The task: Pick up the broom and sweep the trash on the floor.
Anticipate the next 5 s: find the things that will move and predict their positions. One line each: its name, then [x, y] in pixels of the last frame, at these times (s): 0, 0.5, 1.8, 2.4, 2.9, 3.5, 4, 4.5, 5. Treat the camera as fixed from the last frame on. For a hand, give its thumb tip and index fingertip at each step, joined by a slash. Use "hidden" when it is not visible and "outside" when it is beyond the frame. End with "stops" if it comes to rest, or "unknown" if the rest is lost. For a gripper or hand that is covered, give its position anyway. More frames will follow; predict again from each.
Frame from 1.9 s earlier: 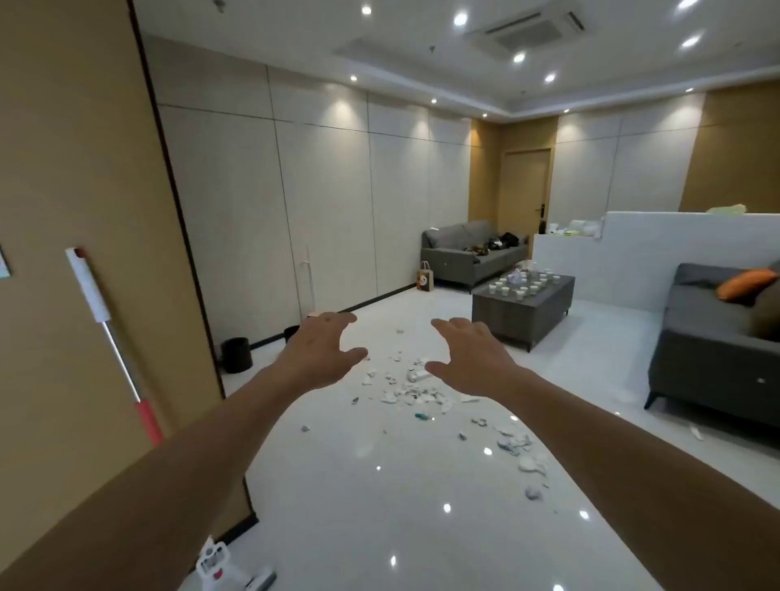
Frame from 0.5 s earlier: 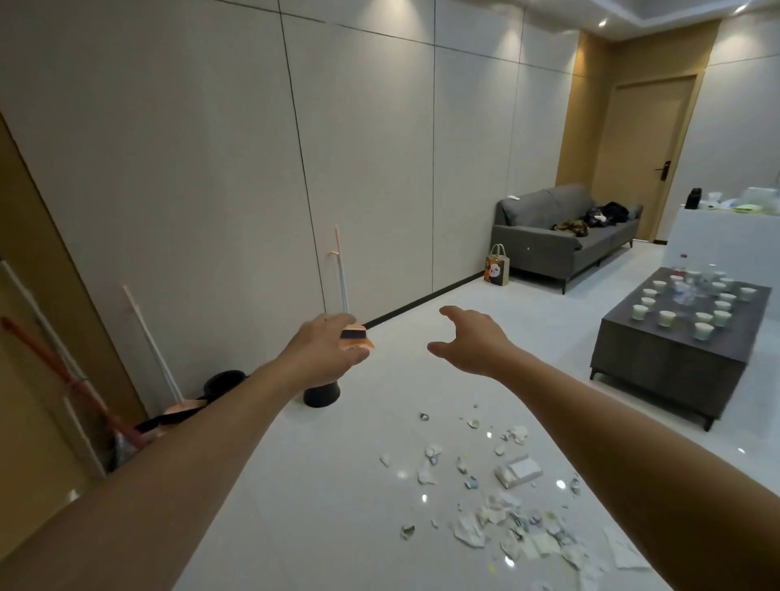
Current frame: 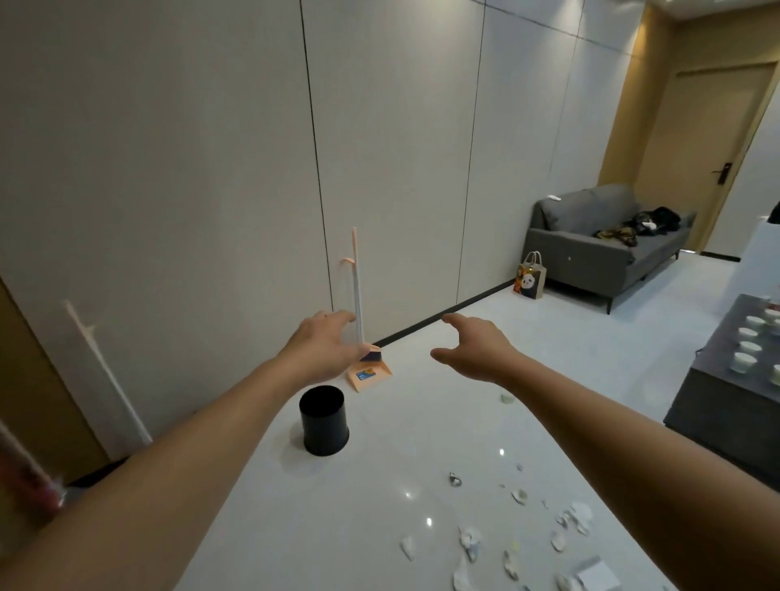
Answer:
peach broom with white shaft: [358, 299] [358, 299] [358, 299] [357, 308] [355, 320] [388, 327] [407, 322] [439, 336] [492, 370]
crumpled greenish paper ball: [506, 397] [506, 397] [506, 397] [506, 397] [506, 397] [506, 397] [506, 397] [506, 397] [513, 362]
left hand: [368, 344]/[352, 313] [343, 269]/[334, 259] [348, 250]/[343, 248] [350, 264]/[352, 258] [358, 263]/[364, 263] [352, 265]/[355, 266] [385, 257]/[385, 259] [437, 267]/[439, 270] [492, 285]/[496, 289]
right hand: [433, 349]/[446, 314] [377, 280]/[390, 267] [359, 257]/[363, 262] [360, 258]/[357, 262] [359, 269]/[358, 268] [375, 279]/[375, 274] [392, 277]/[393, 276] [437, 286]/[438, 286] [492, 311]/[491, 312]

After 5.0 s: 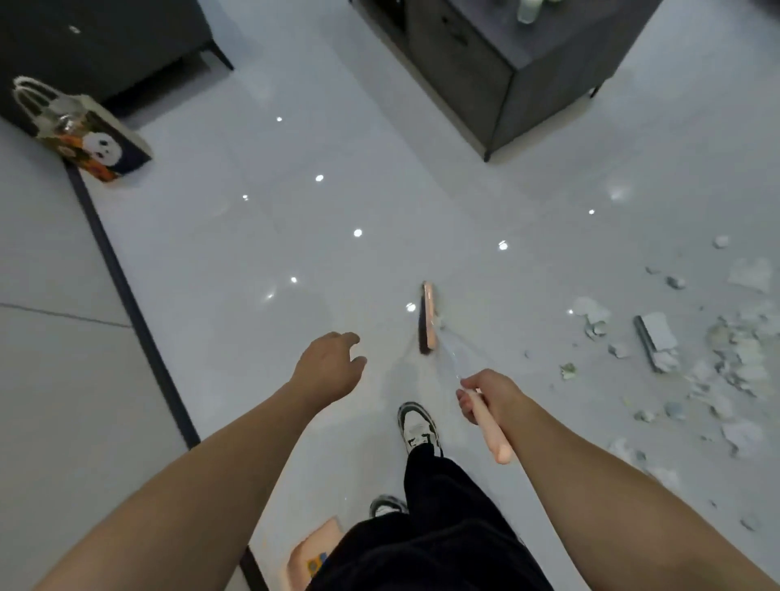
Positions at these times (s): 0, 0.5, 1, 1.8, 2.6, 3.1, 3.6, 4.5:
peach broom with white shaft: [458, 373] [510, 323] [542, 310] [709, 244] outside outside outside outside
crumpled greenish paper ball: [439, 322] [551, 292] hidden hidden hidden hidden hidden hidden
left hand: [360, 354]/[354, 336] [475, 279]/[477, 265] [491, 210]/[495, 204] [657, 146]/[654, 140] outside outside outside outside
right hand: [463, 391]/[462, 391] [510, 340]/[503, 342] [534, 329]/[533, 330] [689, 263]/[678, 264] outside outside outside outside

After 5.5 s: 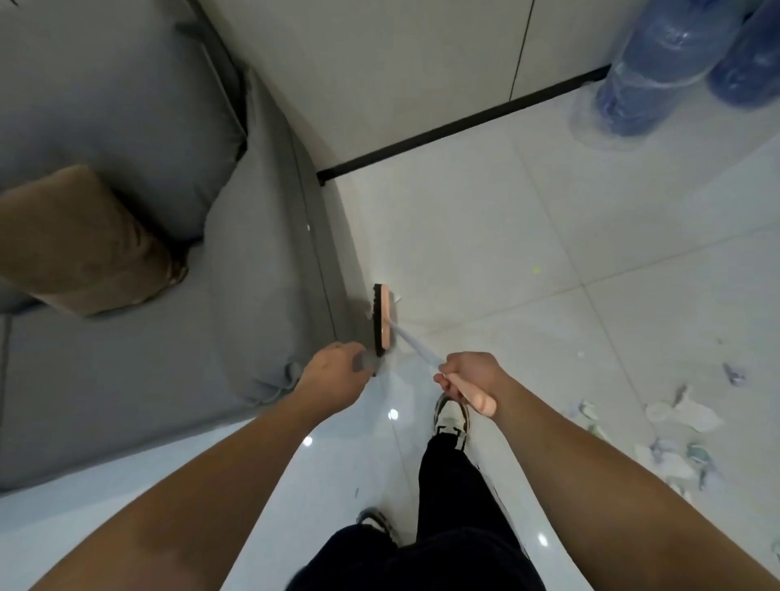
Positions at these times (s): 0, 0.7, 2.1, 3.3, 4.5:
peach broom with white shaft: [431, 358] [640, 344] outside outside outside
left hand: [367, 365]/[360, 352] [573, 260]/[564, 244] outside outside outside
right hand: [443, 373]/[442, 370] [644, 365]/[643, 365] outside outside outside

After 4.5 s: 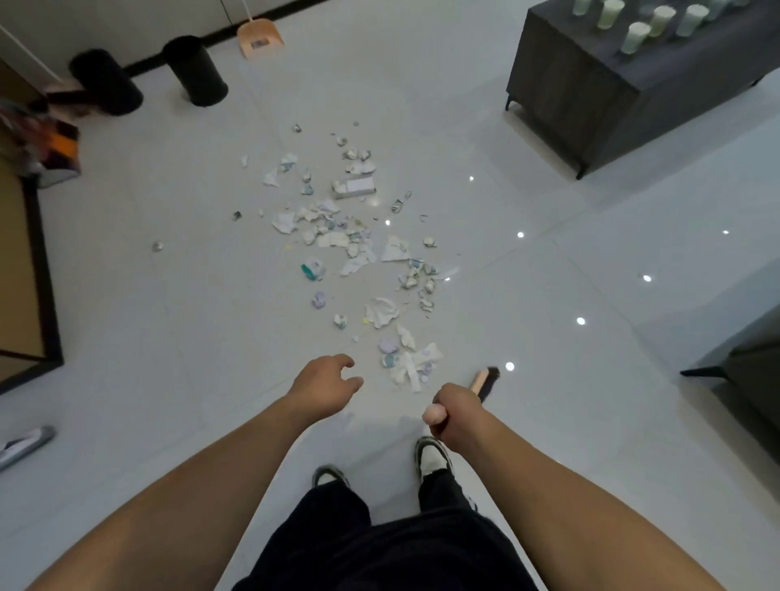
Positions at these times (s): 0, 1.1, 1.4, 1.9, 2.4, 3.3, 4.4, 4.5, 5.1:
peach broom with white shaft: [461, 400] [245, 351] [201, 318] [210, 304] [268, 232] [322, 247] [410, 164] [414, 154] [404, 123]
pile of crumpled paper scraps: [360, 256] [223, 245] [193, 233] [210, 209] [256, 175] [275, 169] [332, 158] [335, 154] [325, 158]
green and white wrapper: [312, 271] [312, 271] [312, 271] [312, 271] [226, 179] [304, 242] stops
left hand: [359, 376]/[351, 360] [188, 374]/[192, 368] [151, 368]/[153, 364] [138, 323]/[138, 325] [210, 238]/[209, 241] [272, 215]/[276, 215] [364, 146]/[362, 146] [379, 138]/[376, 138] [359, 122]/[355, 126]
right hand: [441, 406]/[443, 400] [248, 364]/[250, 362] [206, 335]/[205, 335] [221, 312]/[221, 311] [277, 248]/[288, 252] [312, 262]/[313, 261] [413, 177]/[414, 175] [417, 169]/[419, 167] [408, 137]/[410, 131]

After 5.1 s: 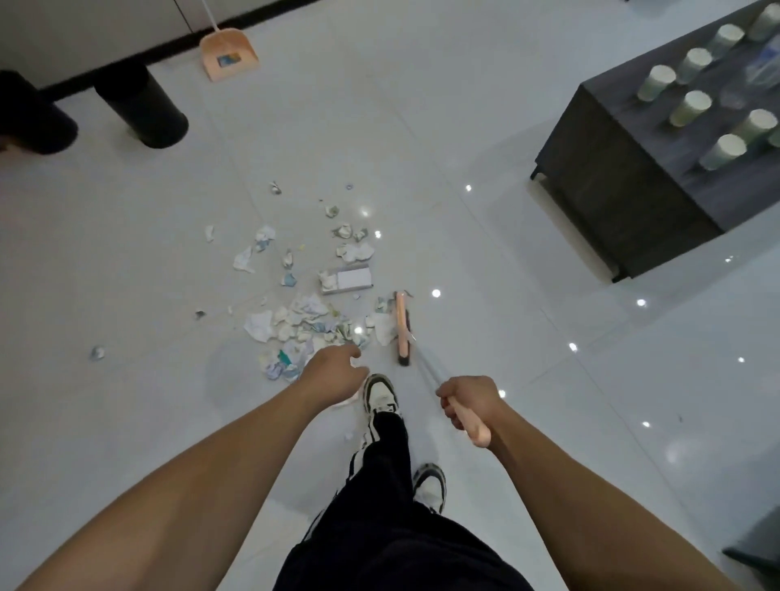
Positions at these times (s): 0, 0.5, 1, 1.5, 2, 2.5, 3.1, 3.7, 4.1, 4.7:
peach broom with white shaft: [434, 372] [391, 269] [375, 149] [366, 133] [357, 77] [287, 66] [231, 96] [154, 67] [164, 88] [73, 139]
pile of crumpled paper scraps: [311, 327] [302, 297] [302, 297] [299, 264] [306, 318] [306, 318] [272, 271] [192, 149] [184, 154] [308, 335]
small white cardboard box: [347, 280] [347, 280] [347, 280] [315, 247] hidden hidden [259, 189] [206, 124] [198, 128] hidden
left hand: [366, 365]/[357, 349] [318, 285]/[313, 282] [304, 200]/[296, 204] [345, 160]/[334, 170] [325, 119]/[312, 130] [278, 121]/[271, 136] [235, 153]/[233, 170] [204, 116]/[205, 138] [201, 122]/[206, 144] [140, 177]/[151, 196]
right hand: [441, 398]/[445, 398] [396, 293]/[398, 286] [378, 172]/[377, 171] [380, 149]/[383, 141] [381, 92]/[383, 80] [308, 79]/[307, 73] [254, 86]/[251, 80] [178, 67]/[174, 63] [179, 65]/[183, 73] [94, 120]/[82, 112]

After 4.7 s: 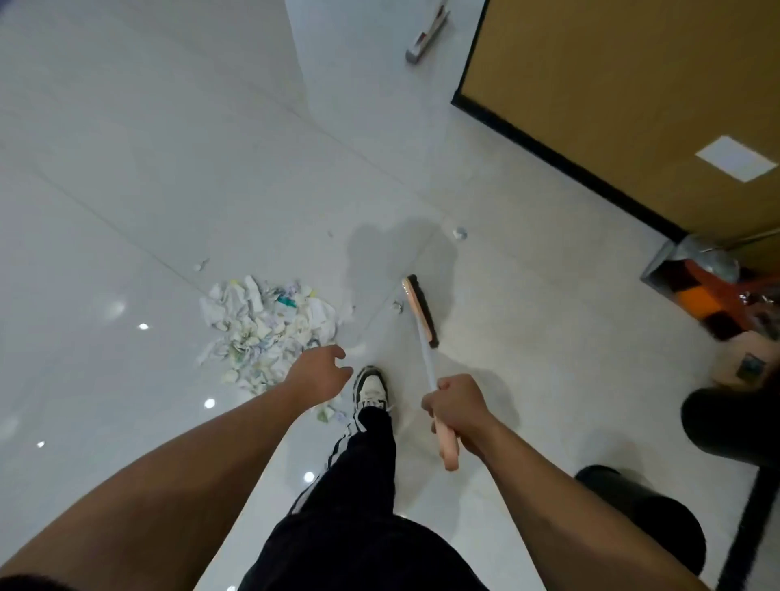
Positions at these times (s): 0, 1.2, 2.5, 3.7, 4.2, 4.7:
peach broom with white shaft: [429, 366] [463, 224] [189, 179] [255, 251] [237, 321] [248, 293]
pile of crumpled paper scraps: [268, 331] [268, 331] [268, 331] [314, 314] [294, 295] [286, 286]
left hand: [348, 367]/[341, 354] [396, 260]/[375, 260] [227, 308]/[224, 321] [378, 284]/[383, 305] [400, 268]/[411, 285] [364, 229]/[377, 247]
right hand: [431, 407]/[438, 406] [471, 250]/[469, 249] [227, 184]/[211, 163] [265, 213]/[260, 216] [236, 290]/[229, 295] [233, 254]/[232, 263]

